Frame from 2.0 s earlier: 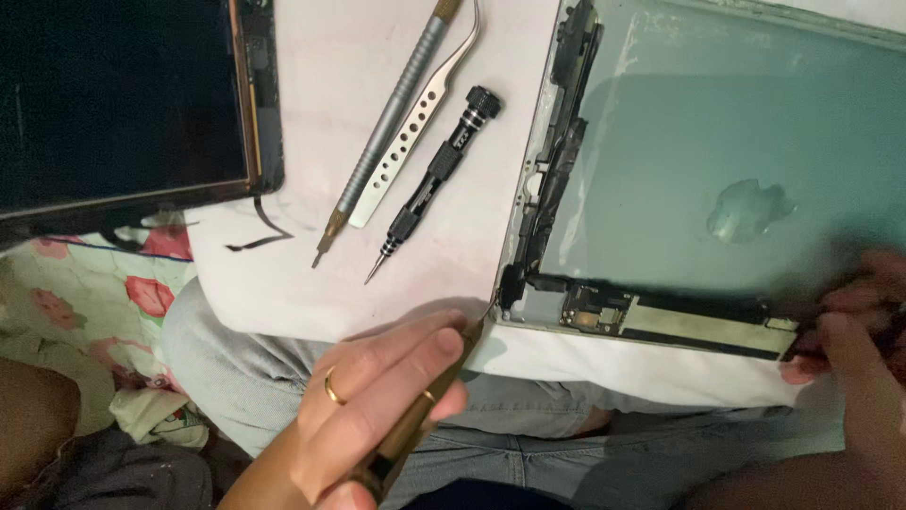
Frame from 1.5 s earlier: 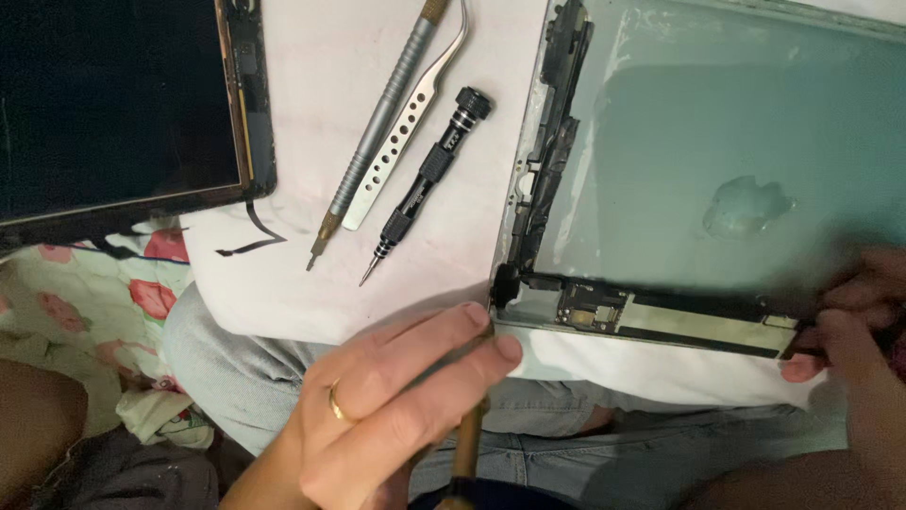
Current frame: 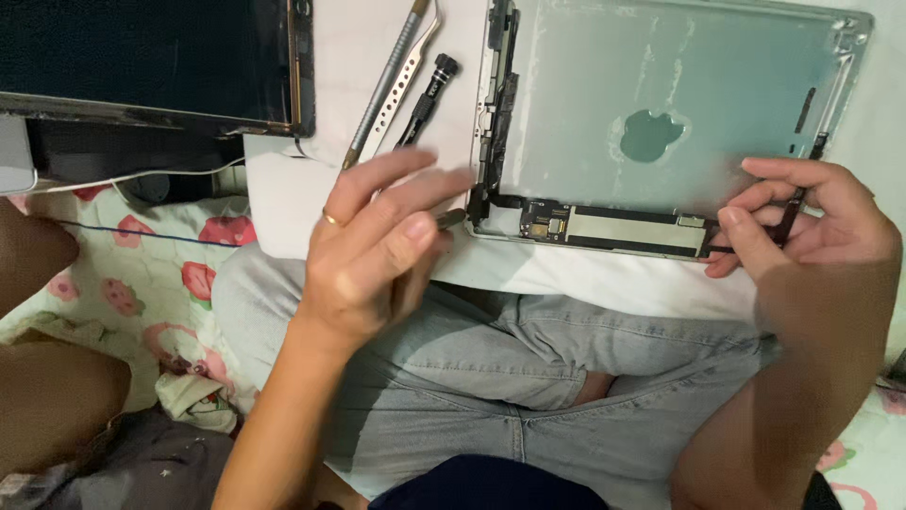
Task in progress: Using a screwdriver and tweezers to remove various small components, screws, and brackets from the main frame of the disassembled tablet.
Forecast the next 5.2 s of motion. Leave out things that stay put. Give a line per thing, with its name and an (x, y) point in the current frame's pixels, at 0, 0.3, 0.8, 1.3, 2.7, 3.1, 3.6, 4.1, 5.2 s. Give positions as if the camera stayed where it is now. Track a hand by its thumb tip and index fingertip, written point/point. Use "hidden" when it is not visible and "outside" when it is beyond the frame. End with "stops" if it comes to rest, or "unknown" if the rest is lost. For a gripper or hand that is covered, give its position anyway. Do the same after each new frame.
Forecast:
brass precision screwdriver: (442, 222) (444, 221) (446, 220) (397, 206) (397, 186) (393, 183) (373, 169) (414, 171) hidden
left hand: (439, 232)/(431, 216) (460, 231)/(462, 231) (435, 230)/(432, 209) (414, 204)/(323, 192) (419, 204)/(338, 154) (415, 198)/(330, 157) (394, 181)/(293, 128) (472, 218)/(454, 204) outside

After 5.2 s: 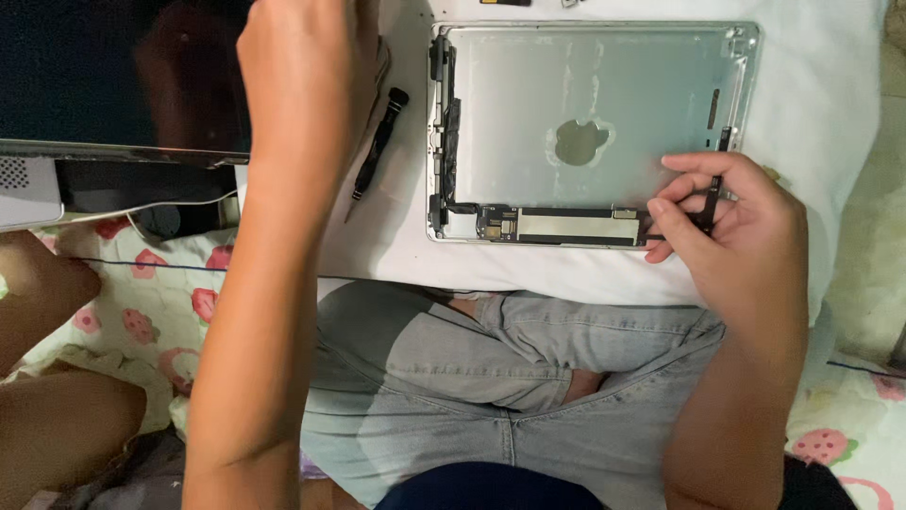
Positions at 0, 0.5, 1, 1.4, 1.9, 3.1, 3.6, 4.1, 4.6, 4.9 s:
brass precision screwdriver: hidden (360, 197) (377, 219) hidden hidden hidden (384, 223) (370, 205) (399, 203) (399, 203)
curved silver tweezers: (357, 118) (357, 118) (357, 118) (357, 118) (357, 118) (357, 118) (357, 118) (357, 118) (376, 92) (344, 96)
left hand: (343, 7)/(334, 14) (389, 207)/(311, 181) (403, 220)/(328, 209) (393, 233)/(385, 225) (411, 226)/(393, 229) (412, 236)/(382, 246) (393, 226)/(333, 232) (378, 214)/(351, 153) (363, 126)/(341, 122) (329, 122)/(311, 133)
right hand: (655, 202)/(664, 168) (654, 201)/(664, 165) (657, 198)/(666, 163) (599, 221)/(620, 196) (468, 257)/(478, 190) (458, 236)/(450, 179) stops

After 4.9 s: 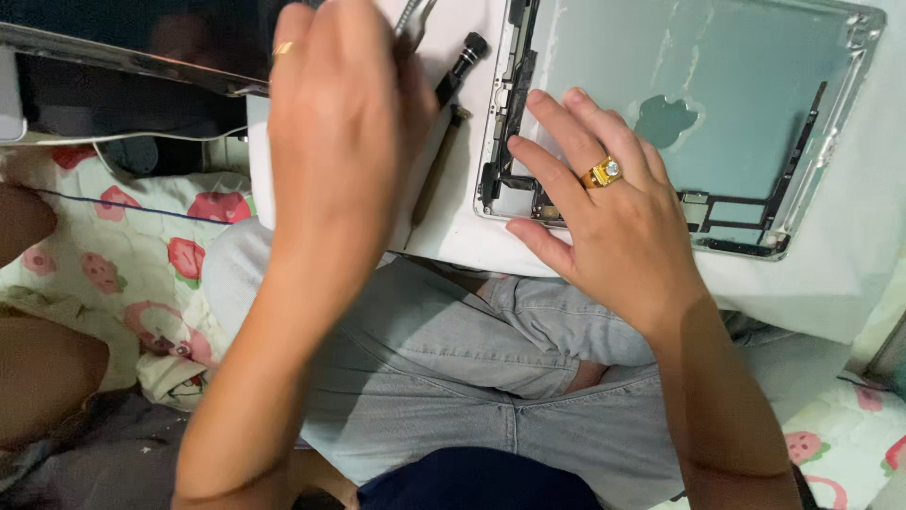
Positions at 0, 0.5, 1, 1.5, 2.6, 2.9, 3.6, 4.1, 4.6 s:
curved silver tweezers: (409, 28) (448, 212) (451, 204) (456, 200) (461, 201) (460, 200) (459, 203) (452, 205) (397, 103)
left hand: (394, 59)/(375, 69) (442, 226)/(446, 198) (438, 223)/(441, 193) (443, 221)/(445, 188) (440, 219)/(452, 187) (438, 224)/(452, 190) (436, 215)/(446, 189) (431, 219)/(441, 190) (455, 155)/(430, 159)

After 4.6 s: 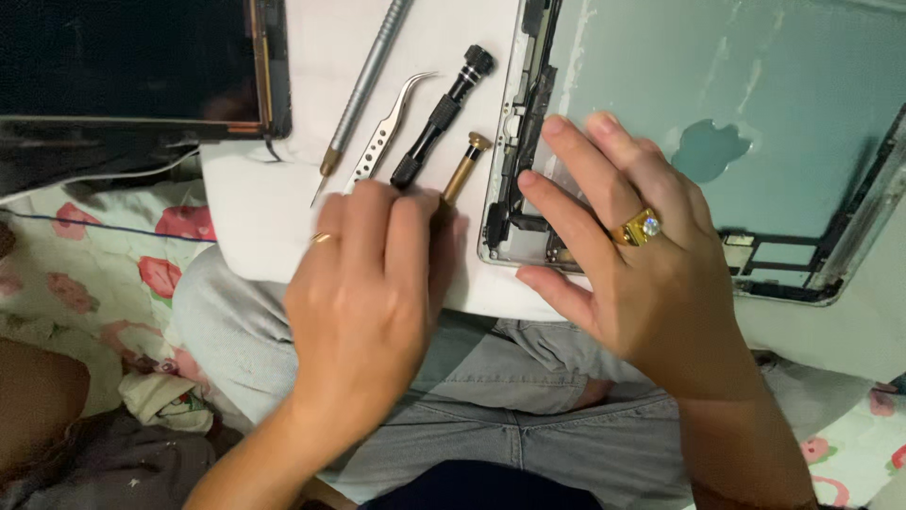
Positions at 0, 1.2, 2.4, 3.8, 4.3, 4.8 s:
brass precision screwdriver: (453, 190) (433, 260) (475, 289) hidden hidden (387, 302)
curved silver tweezers: (379, 139) (368, 160) stops
left hand: (453, 209)/(422, 210) (463, 256)/(410, 258) (443, 303)/(473, 312) unknown
right hand: (514, 250)/(529, 184) (510, 254)/(522, 185) (509, 261)/(523, 186) (526, 269)/(541, 198) (525, 272)/(536, 194) (515, 265)/(527, 193)

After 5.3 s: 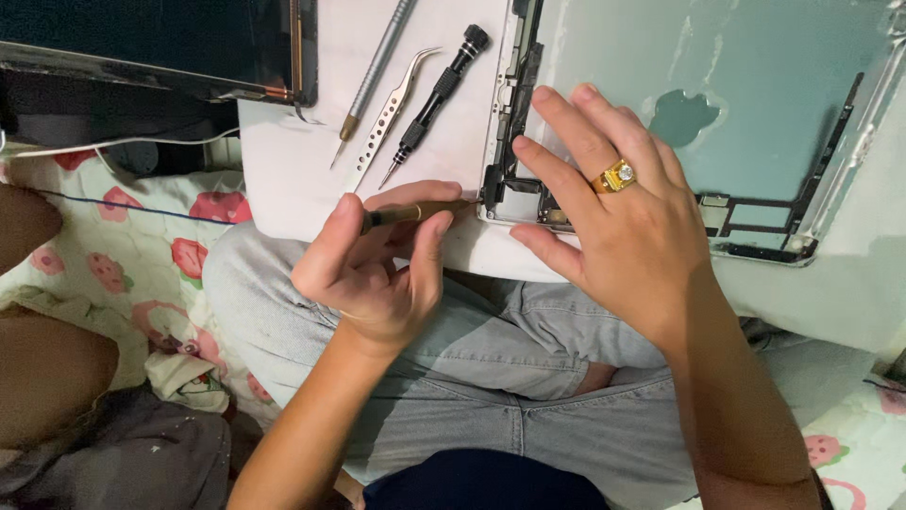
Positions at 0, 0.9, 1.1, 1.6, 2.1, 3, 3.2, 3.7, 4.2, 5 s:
brass precision screwdriver: (413, 211) (469, 215) (483, 216) (479, 219) (464, 216) (451, 206) (450, 207) (457, 230) (466, 226) (442, 214)
left hand: (439, 217)/(348, 211) (473, 225)/(476, 223) (481, 226)/(473, 211) (462, 222)/(469, 213) (460, 218)/(443, 210) (453, 215)/(413, 197) (452, 216)/(411, 198) (451, 237)/(431, 235) (462, 231)/(436, 235) (461, 217)/(402, 213)

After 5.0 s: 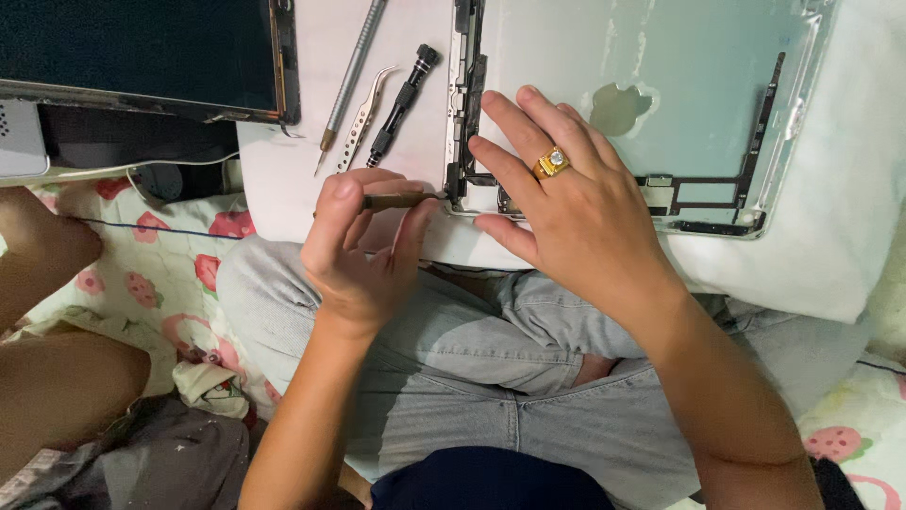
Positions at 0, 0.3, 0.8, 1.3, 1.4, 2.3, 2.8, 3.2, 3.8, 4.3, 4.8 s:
brass precision screwdriver: (394, 200) (393, 199) (369, 151) (384, 194) (385, 201) (410, 213) (398, 203) (395, 203) outside (378, 39) (390, 94)
left hand: (420, 206)/(348, 194) (416, 203)/(343, 194) (392, 163)/(305, 103) (402, 202)/(318, 177) (405, 206)/(321, 198) (411, 233)/(389, 220) (426, 214)/(360, 206) (422, 206)/(347, 202) outside outside (394, 115)/(373, 134)

